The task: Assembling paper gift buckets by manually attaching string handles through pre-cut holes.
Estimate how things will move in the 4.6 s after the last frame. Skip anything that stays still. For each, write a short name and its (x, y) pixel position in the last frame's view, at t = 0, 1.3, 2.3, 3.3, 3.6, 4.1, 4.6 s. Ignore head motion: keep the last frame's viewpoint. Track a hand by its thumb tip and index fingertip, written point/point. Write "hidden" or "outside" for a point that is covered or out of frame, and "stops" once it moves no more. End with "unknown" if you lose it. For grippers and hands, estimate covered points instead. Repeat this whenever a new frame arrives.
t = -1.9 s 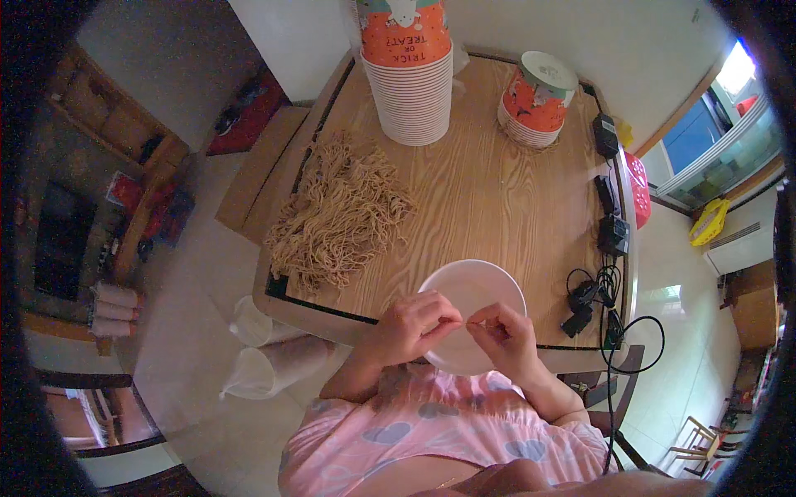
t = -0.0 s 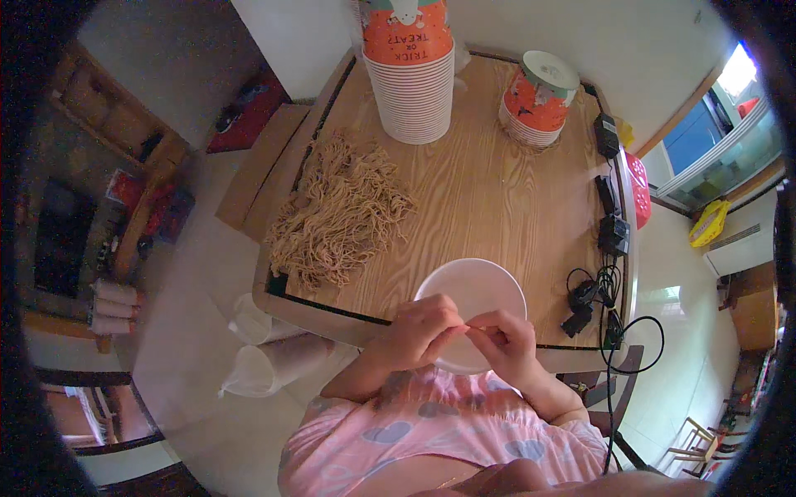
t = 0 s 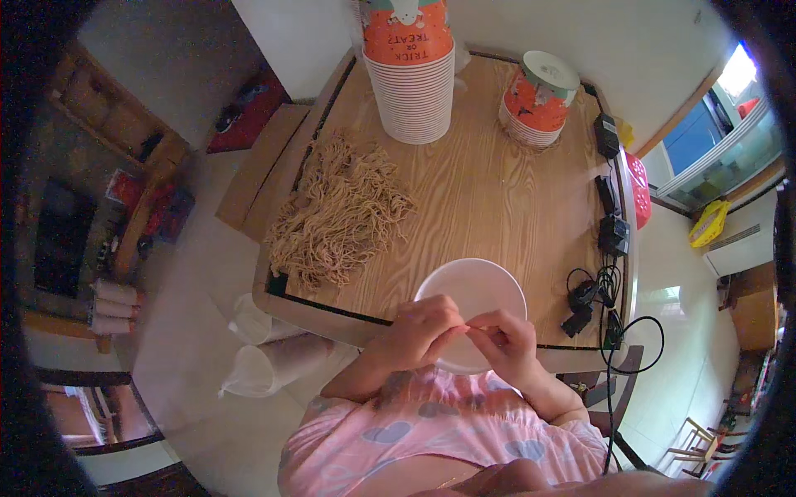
orange Halloween paper bucket: (471, 309) (471, 309) (471, 309) (471, 309) (469, 314) (463, 317) (429, 243)
left hand: (462, 330)/(459, 325) (462, 340)/(467, 323) (462, 331)/(464, 322) (458, 330)/(455, 330) (431, 282)/(424, 274) (426, 286)/(423, 277) (408, 288)/(424, 280)
right hand: (470, 334)/(471, 328) (473, 334)/(475, 329) (473, 335)/(478, 333) (469, 338)/(471, 331) (475, 336)/(479, 336) (475, 334)/(478, 333) (469, 357)/(478, 357)

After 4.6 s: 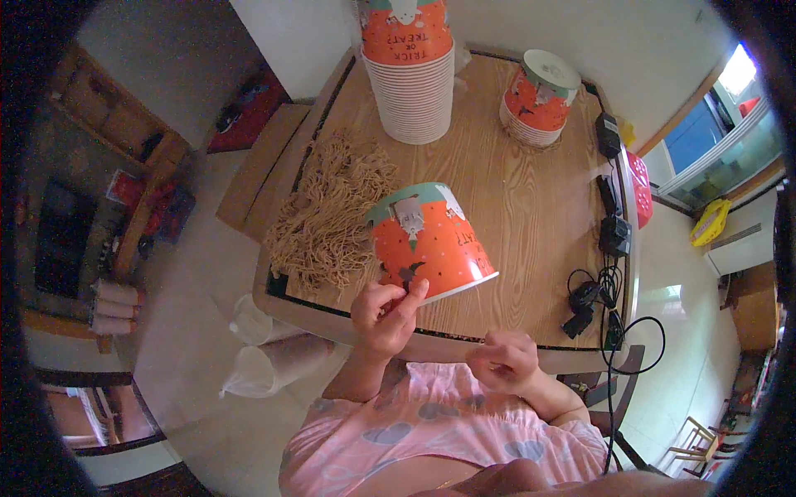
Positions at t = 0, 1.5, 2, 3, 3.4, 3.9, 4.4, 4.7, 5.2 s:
orange Halloween paper bucket: (429, 245) (422, 249) (434, 269) (498, 308) (502, 302) (501, 303) (502, 303) (502, 303) (503, 288)
tan twine string handle: (465, 338) (476, 299) (486, 281) (469, 295) (467, 293) (467, 293) (465, 293) (459, 296) (449, 279)
left hand: (409, 290)/(425, 282) (418, 299)/(414, 294) (416, 287)/(417, 274) (451, 300)/(454, 276) (451, 307)/(452, 282) (452, 310)/(452, 285) (444, 303)/(451, 285) (444, 303)/(448, 291) (438, 274)/(436, 270)
right hand: (469, 359)/(479, 360) (466, 315)/(469, 309) (479, 294)/(481, 288) (470, 296)/(469, 293) (469, 292)/(462, 292) (465, 293)/(459, 292) (461, 294)/(457, 295) (460, 296)/(457, 296) (466, 305)/(472, 293)

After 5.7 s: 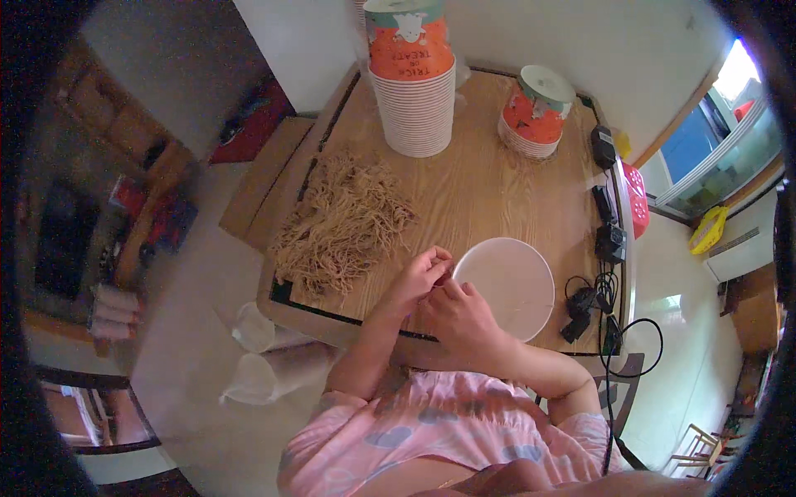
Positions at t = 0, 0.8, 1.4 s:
orange Halloween paper bucket: (500, 291) (491, 307) (489, 351)
tan twine string handle: (448, 276) (441, 274) (477, 288)
left hand: (447, 261)/(450, 263) (450, 251)/(447, 248) (476, 268)/(474, 263)
right hand: (418, 344)/(420, 304) (489, 260)/(488, 246) (473, 290)/(472, 289)

